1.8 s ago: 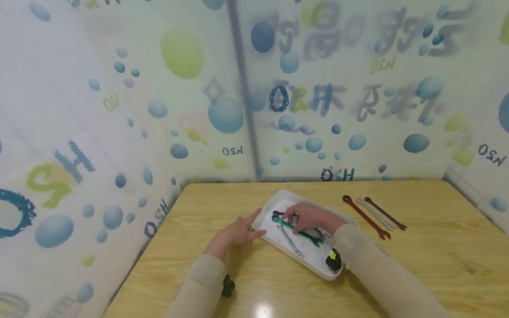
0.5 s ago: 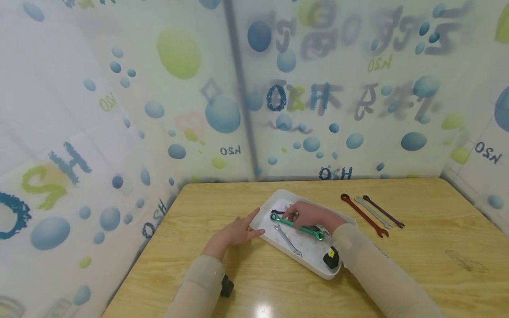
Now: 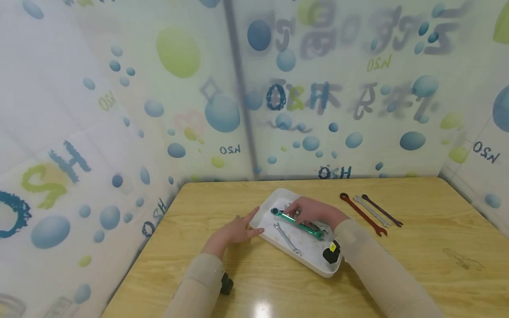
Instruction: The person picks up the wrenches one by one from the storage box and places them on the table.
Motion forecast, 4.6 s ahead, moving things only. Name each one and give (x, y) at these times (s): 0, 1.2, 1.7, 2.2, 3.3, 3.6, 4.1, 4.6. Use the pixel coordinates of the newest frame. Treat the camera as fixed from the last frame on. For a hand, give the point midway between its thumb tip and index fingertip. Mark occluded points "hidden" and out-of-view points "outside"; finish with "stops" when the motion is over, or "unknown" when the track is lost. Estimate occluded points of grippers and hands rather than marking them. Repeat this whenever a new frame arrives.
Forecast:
green ratchet wrench: (297, 223) (332, 213) (363, 217) (384, 216) (393, 211) stops
right hand: (285, 219) (317, 207) (348, 209) (369, 206) (384, 203) stops

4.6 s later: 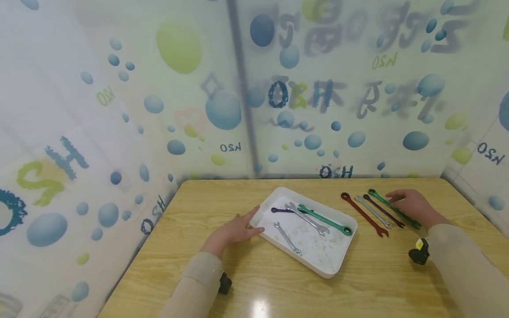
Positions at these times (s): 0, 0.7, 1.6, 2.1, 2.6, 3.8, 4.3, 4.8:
right hand: (385, 201) (377, 201) (351, 203) (331, 207) (318, 216) (316, 227) stops

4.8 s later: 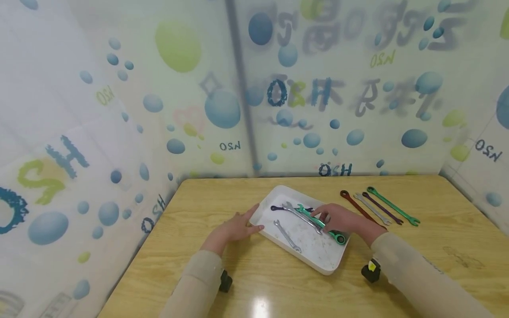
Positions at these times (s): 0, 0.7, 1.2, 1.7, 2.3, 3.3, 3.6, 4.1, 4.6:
green ratchet wrench: (321, 223) (320, 221) (328, 214) (354, 218) (378, 230) (409, 261) (415, 264) stops
right hand: (313, 225) (312, 221) (322, 213) (346, 214) (371, 227) (402, 254) (408, 258) stops

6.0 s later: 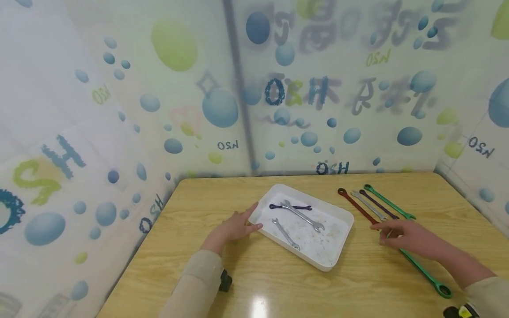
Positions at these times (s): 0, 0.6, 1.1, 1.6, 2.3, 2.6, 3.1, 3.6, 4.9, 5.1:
purple ratchet wrench: (290, 208) (290, 208) (290, 208) (290, 208) (290, 208) (290, 208) (289, 210) (288, 214) (302, 216) (306, 218)
right hand: (371, 235) (336, 224) (313, 210) (296, 205) (284, 204) (288, 206) (286, 210) (283, 215) (295, 217) (299, 219)

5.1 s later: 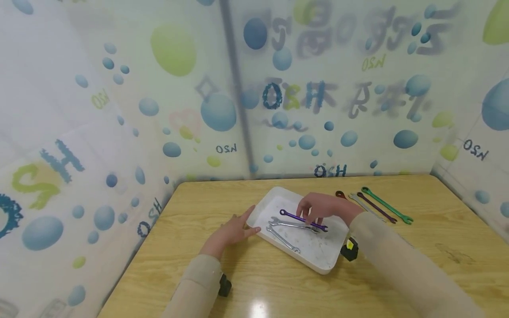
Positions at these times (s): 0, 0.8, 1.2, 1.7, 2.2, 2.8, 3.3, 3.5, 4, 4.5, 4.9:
purple ratchet wrench: (304, 220) (327, 228) (347, 230) (373, 239) (398, 248) (415, 250) stops
right hand: (297, 221) (320, 229) (340, 231) (365, 238) (388, 243) (408, 248) (407, 247) (406, 246) (405, 245) (396, 234) (371, 231)

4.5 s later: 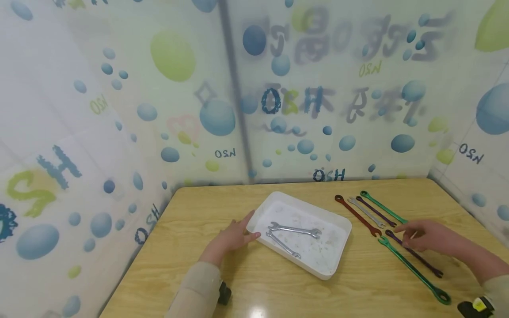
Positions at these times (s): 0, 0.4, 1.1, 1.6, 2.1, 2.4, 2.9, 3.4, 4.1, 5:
right hand: (396, 237) (371, 235) (331, 228) (302, 230) (282, 228) (275, 230) (271, 239) (273, 243) stops

